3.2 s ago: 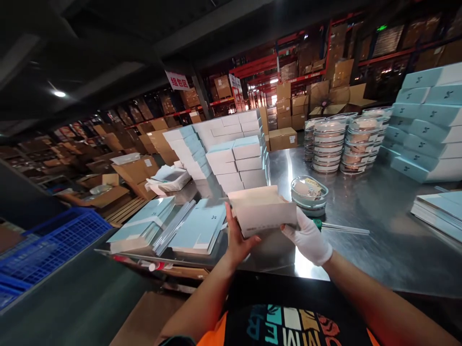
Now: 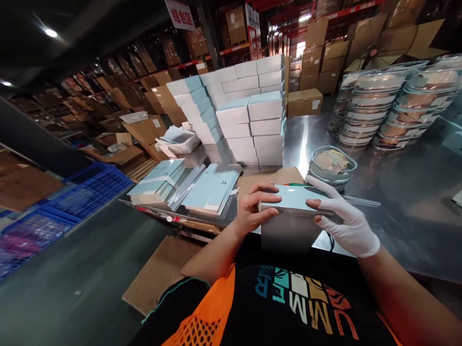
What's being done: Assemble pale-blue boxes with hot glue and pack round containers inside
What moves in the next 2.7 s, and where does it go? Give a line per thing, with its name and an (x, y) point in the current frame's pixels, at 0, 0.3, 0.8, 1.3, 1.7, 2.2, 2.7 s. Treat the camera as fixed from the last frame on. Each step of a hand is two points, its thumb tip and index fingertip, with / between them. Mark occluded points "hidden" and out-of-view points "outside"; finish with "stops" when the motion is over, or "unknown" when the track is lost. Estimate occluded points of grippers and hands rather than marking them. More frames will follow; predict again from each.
pale-blue box: (290, 215) (286, 207) (261, 134) (347, 156) (298, 172) (286, 199) (278, 203)
round clear lidded container: (333, 162) (333, 162) (339, 165) (369, 160) (424, 149) (286, 177) hidden
left hand: (278, 212)/(277, 198) (284, 220)/(286, 202) (258, 175)/(252, 166) (321, 183)/(327, 180) (276, 199)/(263, 175) (278, 229)/(267, 205) (266, 204)/(269, 196)
right hand: (313, 214)/(307, 204) (300, 218)/(293, 198) (342, 175)/(340, 173) (363, 181)/(359, 181) outside (323, 197)/(329, 168) (300, 181)/(289, 182)

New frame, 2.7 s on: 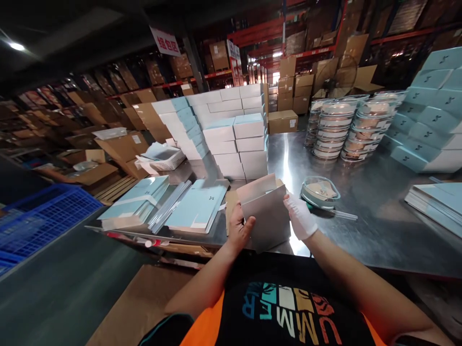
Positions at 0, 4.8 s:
left hand: (254, 216)/(256, 208) (241, 207)/(242, 197)
right hand: (282, 191)/(273, 193) (301, 195)/(298, 196)

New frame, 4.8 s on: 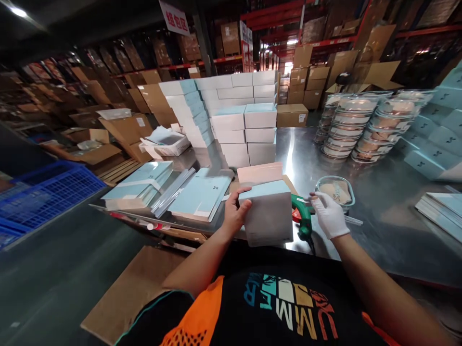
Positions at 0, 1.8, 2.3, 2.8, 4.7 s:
pale-blue box: (266, 210) hidden (229, 103) stops
pale-blue box: (201, 194) (201, 194) (201, 194) (201, 194) (273, 194)
right hand: (311, 193)/(306, 194) (332, 242)/(332, 234) (329, 243)/(325, 239) (328, 242)/(325, 238) (316, 213)/(302, 185)

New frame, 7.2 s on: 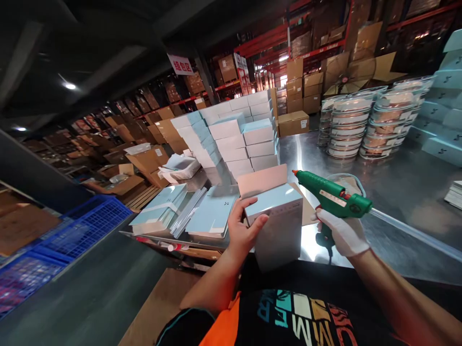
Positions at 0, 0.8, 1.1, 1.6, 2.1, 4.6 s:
pale-blue box: (275, 223) (290, 229) (287, 229) (275, 194) (281, 195) (280, 222)
green hot glue gun: (331, 197) hidden hidden (322, 221) (322, 221) (330, 199)
round clear lidded container: (348, 185) (348, 185) (348, 185) (352, 191) (357, 170) hidden
left hand: (266, 214)/(256, 201) (276, 222)/(264, 204) (276, 226)/(277, 216) (255, 202)/(237, 165) (264, 223)/(249, 202) (271, 220)/(260, 208)
right hand: (312, 207)/(315, 209) (300, 224)/(302, 195) (309, 225)/(300, 218) (317, 197)/(316, 182) (393, 168)/(385, 163) (314, 208)/(318, 212)

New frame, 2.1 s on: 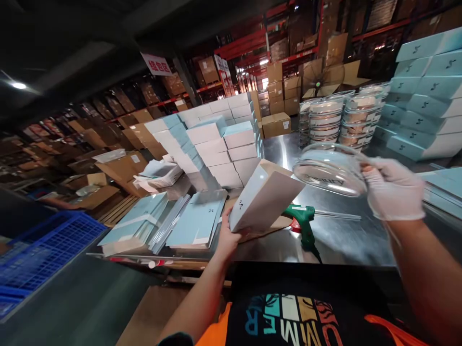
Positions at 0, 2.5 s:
pale-blue box: (265, 198) (263, 227)
green hot glue gun: (302, 219) (310, 199)
left hand: (249, 228)/(233, 207) (254, 226)/(244, 213)
right hand: (362, 167)/(356, 163) (296, 209)/(300, 213)

